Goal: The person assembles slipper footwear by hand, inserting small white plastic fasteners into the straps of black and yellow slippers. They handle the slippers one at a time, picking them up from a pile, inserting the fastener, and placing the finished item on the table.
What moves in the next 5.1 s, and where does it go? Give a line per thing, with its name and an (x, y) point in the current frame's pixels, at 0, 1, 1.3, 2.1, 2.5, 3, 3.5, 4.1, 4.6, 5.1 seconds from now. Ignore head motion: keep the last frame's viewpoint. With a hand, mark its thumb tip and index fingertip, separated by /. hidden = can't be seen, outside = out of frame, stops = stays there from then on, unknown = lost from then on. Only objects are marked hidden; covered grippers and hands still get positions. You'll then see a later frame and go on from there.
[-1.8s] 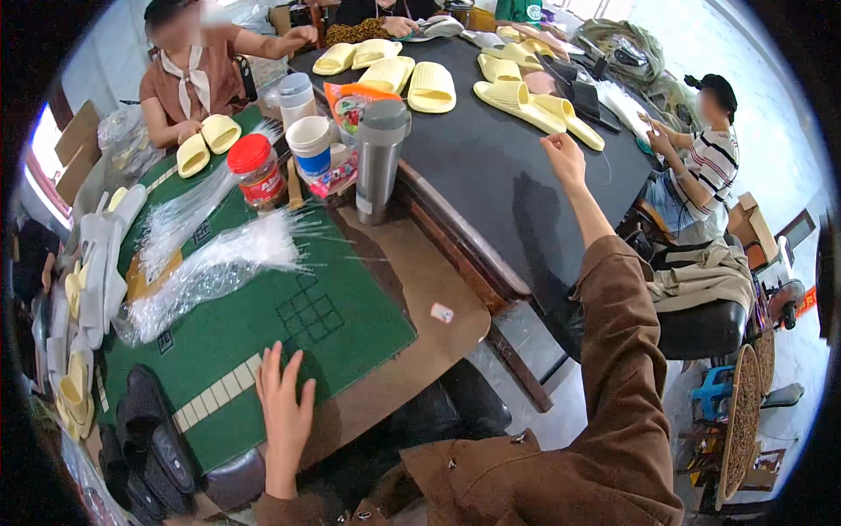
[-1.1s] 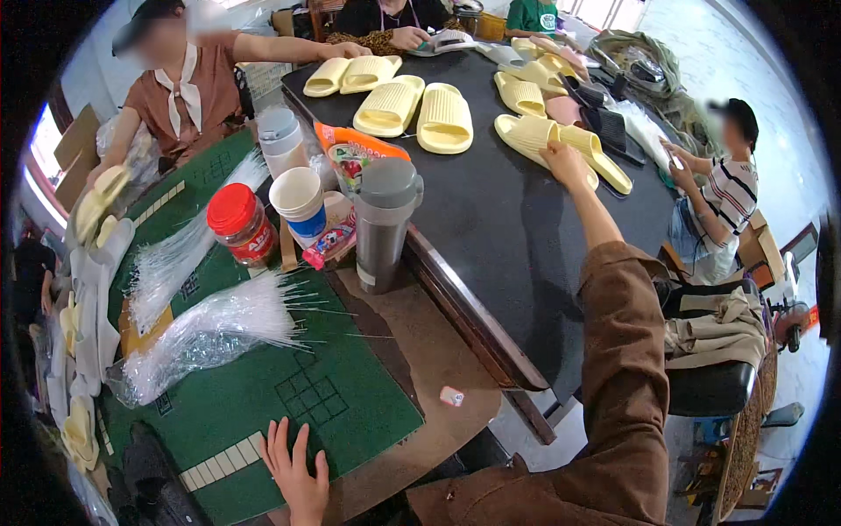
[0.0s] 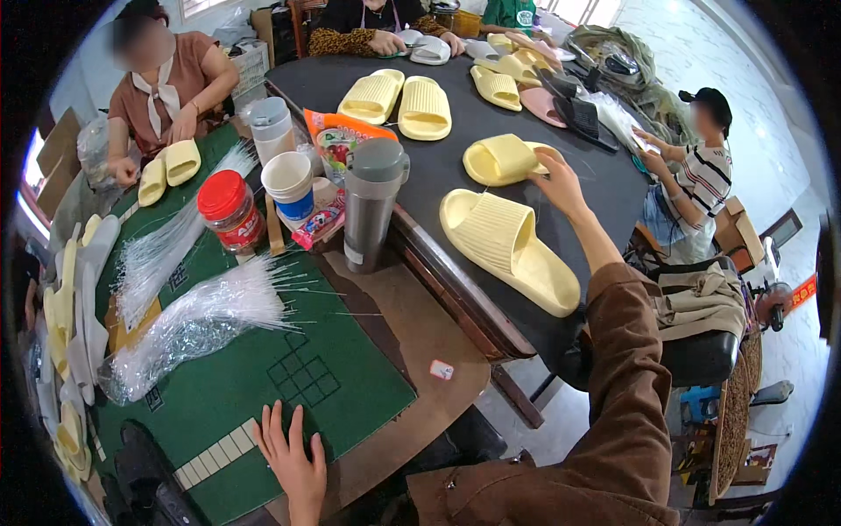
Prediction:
yellow slipper: (509, 250) (473, 287) (431, 377) (285, 449) (285, 455) (284, 480) stops
yellow slipper: (510, 159) (511, 249) (456, 324) (318, 422) (327, 411) (332, 449) stops
thin white plastic fastener: hidden hidden hidden hidden hidden hidden outside outside (407, 515) (311, 455)
left hand: (311, 438)/(297, 413) (314, 430)/(299, 406) (311, 431)/(294, 405) (263, 434)/(245, 409) (269, 427)/(256, 406) (326, 487)/(317, 466) (370, 523)/(363, 509) outside (327, 502)/(323, 496) (320, 464)/(278, 453)
right hand: (531, 172)/(533, 153) (490, 260)/(507, 259) (446, 356)/(457, 343) (331, 412)/(319, 405) (346, 384)/(326, 367) (343, 518)/(320, 523) (419, 513)/(389, 510) (515, 465)/(508, 467) (386, 455)/(370, 434) (319, 438)/(310, 425)

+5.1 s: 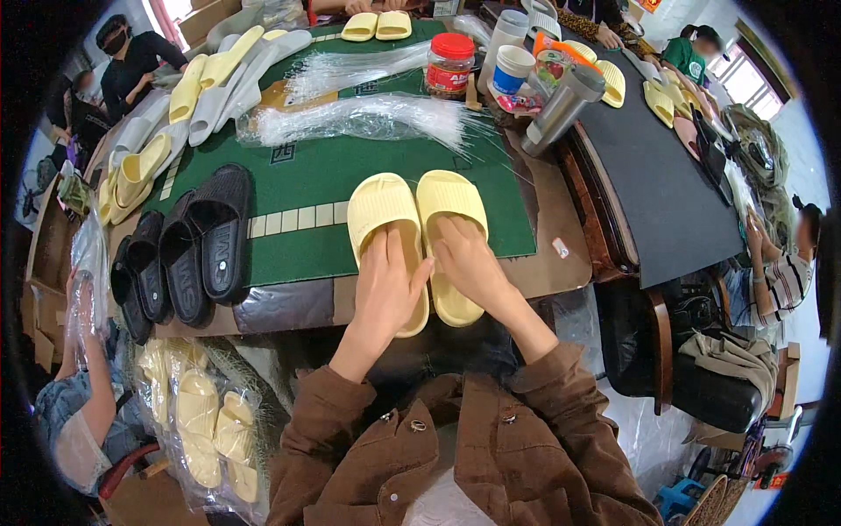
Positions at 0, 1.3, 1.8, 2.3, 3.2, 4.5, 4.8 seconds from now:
thin white plastic fastener: (423, 250) (401, 165) (388, 157) (408, 171) (411, 163) stops
left hand: (427, 261)/(396, 230) (435, 226)/(413, 228) (435, 229)/(413, 235) (437, 225)/(410, 229) (408, 170)/(405, 162) (400, 167)/(403, 165) (399, 170)/(404, 170)
right hand: (442, 239)/(441, 224) (428, 161)/(428, 157) (407, 155)/(394, 142) (424, 157)/(417, 156) (422, 159)/(415, 155) (433, 158)/(426, 155) (430, 159)/(424, 157)

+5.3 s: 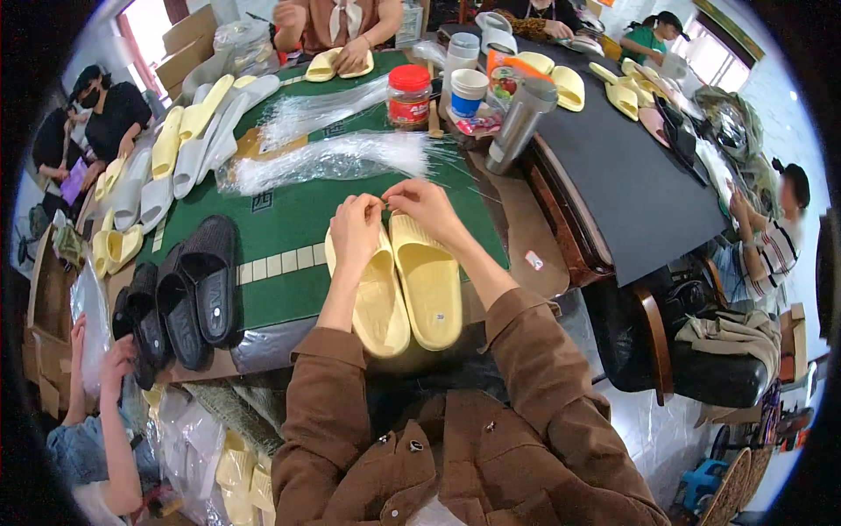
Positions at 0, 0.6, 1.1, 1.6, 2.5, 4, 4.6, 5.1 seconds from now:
yellow slipper: (373, 284) (373, 284) (373, 284) (373, 284) (373, 287) (211, 292) (169, 293) (175, 294)
yellow slipper: (427, 277) (427, 277) (427, 277) (427, 277) (427, 277) (259, 274) (204, 277) (209, 275)
left hand: (377, 206)/(377, 205) (379, 207)/(377, 202) (379, 206)/(377, 203) (383, 208)/(379, 204) (383, 206)/(384, 206) (242, 290)/(237, 264) (196, 286)/(187, 267) (379, 269)/(382, 245)
right hand: (391, 200)/(387, 196) (388, 198)/(392, 194) (388, 198)/(387, 195) (436, 166)/(432, 170) (653, 168)/(647, 168) (630, 217)/(632, 217) (626, 218)/(628, 218) (630, 173)/(641, 158)

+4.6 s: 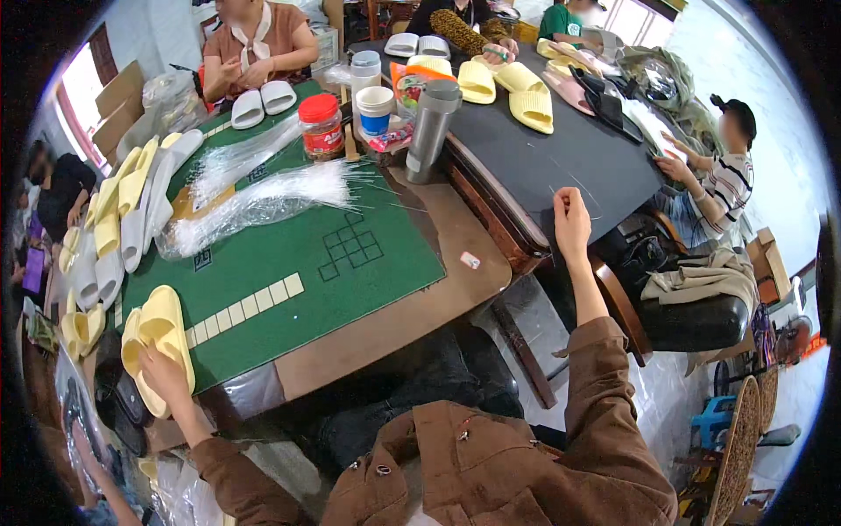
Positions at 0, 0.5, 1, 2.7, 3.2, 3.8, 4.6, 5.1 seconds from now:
yellow slipper: (531, 108) (531, 108) (521, 98) (463, 298) (371, 306) (345, 320) (314, 314) (317, 317)
yellow slipper: (514, 76) (514, 76) (514, 76) (402, 222) (363, 245) (384, 270) (367, 298) (373, 296)
left hand: (162, 352)/(150, 336) (321, 303)/(319, 278) (327, 309)/(326, 283) (351, 274)/(355, 252) (316, 312)/(312, 287) (346, 328)/(320, 301) (314, 297)/(295, 269) (291, 297)/(301, 279)
right hand: (559, 196)/(561, 195) (556, 150)/(564, 132) (535, 127)/(541, 100) (459, 274)/(476, 272) (405, 259)/(398, 245) (366, 289)/(381, 275) (394, 283)/(384, 283) (318, 309)/(298, 293)

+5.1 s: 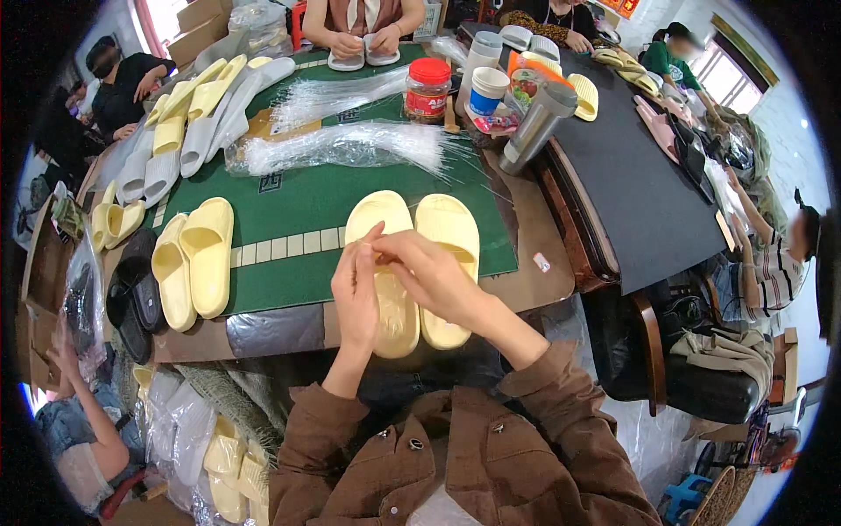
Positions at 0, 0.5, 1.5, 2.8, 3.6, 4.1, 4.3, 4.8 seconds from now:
thin white plastic fastener: hidden hidden (450, 171) (418, 268) (405, 301) (398, 310) (405, 278) (418, 276)
left hand: (369, 245)/(381, 230) (397, 263)/(403, 244) (398, 275)/(411, 261) (408, 279)/(414, 263) (330, 284)/(330, 273) (388, 297)/(387, 277) (398, 279)/(387, 257) (432, 304)/(386, 255)
right hand: (395, 265)/(381, 243) (475, 167)/(475, 160) (457, 170)/(459, 166) (432, 288)/(428, 236) (493, 326)/(477, 305) (423, 324)/(411, 314) (428, 293)/(414, 277) (450, 283)/(439, 262)

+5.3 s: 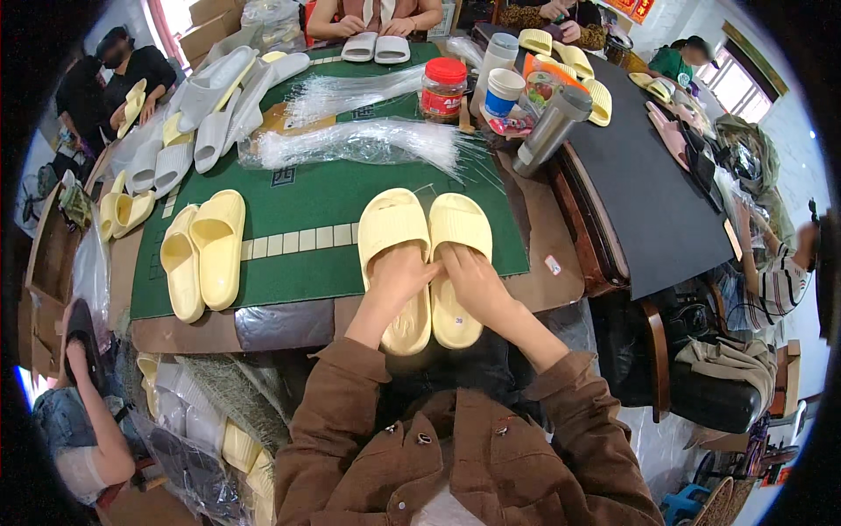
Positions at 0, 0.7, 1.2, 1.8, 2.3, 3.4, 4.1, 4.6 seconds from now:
thin white plastic fastener: (432, 266) (433, 266) (434, 266) (434, 270) (441, 248) (417, 203) (425, 196) (422, 190)
left hand: (444, 261)/(416, 251) (412, 291)/(396, 258) (446, 279)/(424, 264) (459, 269)/(422, 265) (444, 258)/(423, 264) (446, 255)/(423, 260) (424, 275)/(415, 272) (416, 188)/(412, 189)
right hand: (452, 271)/(444, 247) (452, 273)/(444, 247) (450, 275)/(447, 252) (454, 281)/(441, 263) (462, 247)/(455, 243) (421, 198)/(424, 193) (432, 180)/(432, 185) (429, 181)/(429, 181)

